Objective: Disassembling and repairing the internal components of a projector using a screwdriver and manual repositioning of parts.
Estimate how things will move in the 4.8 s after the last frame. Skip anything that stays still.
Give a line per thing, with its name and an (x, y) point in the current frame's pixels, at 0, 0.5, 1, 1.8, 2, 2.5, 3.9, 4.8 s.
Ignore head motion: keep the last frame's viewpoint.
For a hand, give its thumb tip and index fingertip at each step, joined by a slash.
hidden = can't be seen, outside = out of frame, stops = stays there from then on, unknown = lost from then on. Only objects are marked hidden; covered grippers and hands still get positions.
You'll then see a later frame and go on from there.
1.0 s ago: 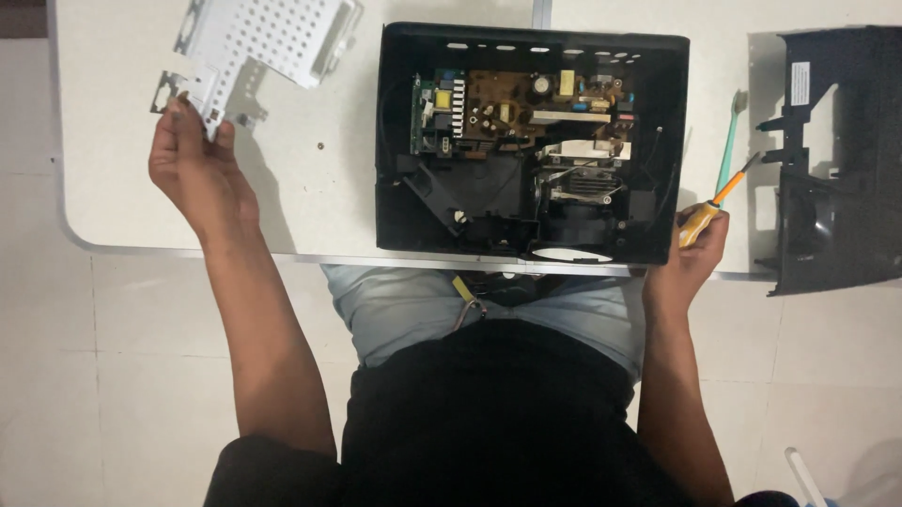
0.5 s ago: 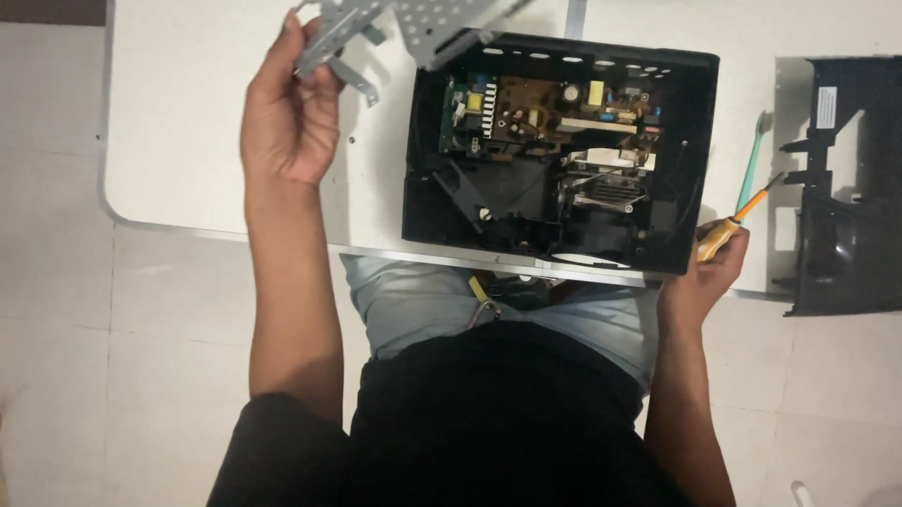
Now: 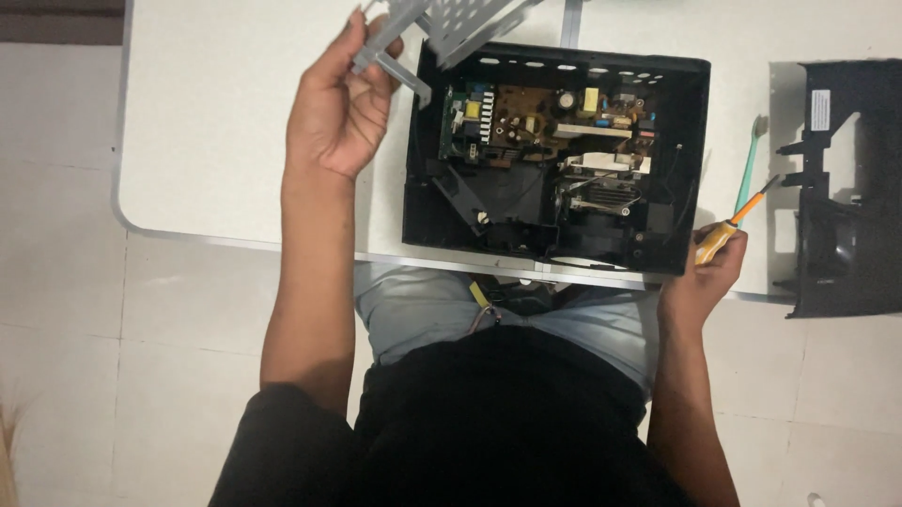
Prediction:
perforated metal shield bracket: (448, 28) (478, 189) (573, 164) (614, 120) (611, 121) (624, 79) (315, 93) (333, 120)
orange and yellow screwdriver: (730, 227) (728, 227) (728, 225) (727, 227) (729, 227) (745, 221) (546, 72) (514, 58)
left hand: (357, 23)/(372, 25) (393, 56)/(407, 80) (453, 86)/(469, 89) (522, 78)/(527, 87) (523, 85)/(524, 87) (494, 41)/outside (279, 129)/(287, 134) (289, 138)/(298, 139)
right hand: (689, 228)/(706, 243) (689, 227)/(707, 242) (689, 227)/(705, 244) (687, 230)/(702, 244) (689, 232)/(705, 248) (731, 231)/(714, 243) (534, 77)/(545, 67) (500, 42)/(510, 21)

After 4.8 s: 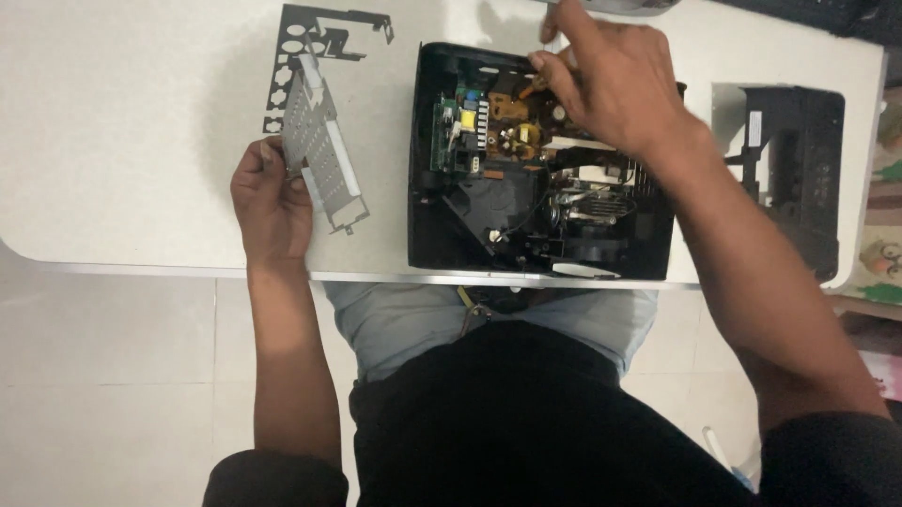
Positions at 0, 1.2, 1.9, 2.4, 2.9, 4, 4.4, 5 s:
perforated metal shield bracket: (323, 127) (328, 129) (326, 127) (330, 129) (335, 129) (378, 84) (614, 108) (643, 138)
orange and yellow screwdriver: (547, 75) (548, 65) (552, 71) (557, 65) (564, 63) (752, 90) (847, 217) (820, 271)
left hand: (270, 148)/(279, 148) (272, 146)/(279, 150) (271, 146)/(280, 147) (272, 146)/(281, 147) (274, 147)/(284, 147) (277, 128)/(277, 128) (507, 74)/(505, 71) (551, 98)/(550, 93)
right hand: (533, 57)/(547, 36) (542, 67)/(544, 28) (558, 38)/(561, 36) (573, 71)/(558, 28) (571, 72)/(571, 28) (848, 52)/(844, 79) outside outside/(891, 286)

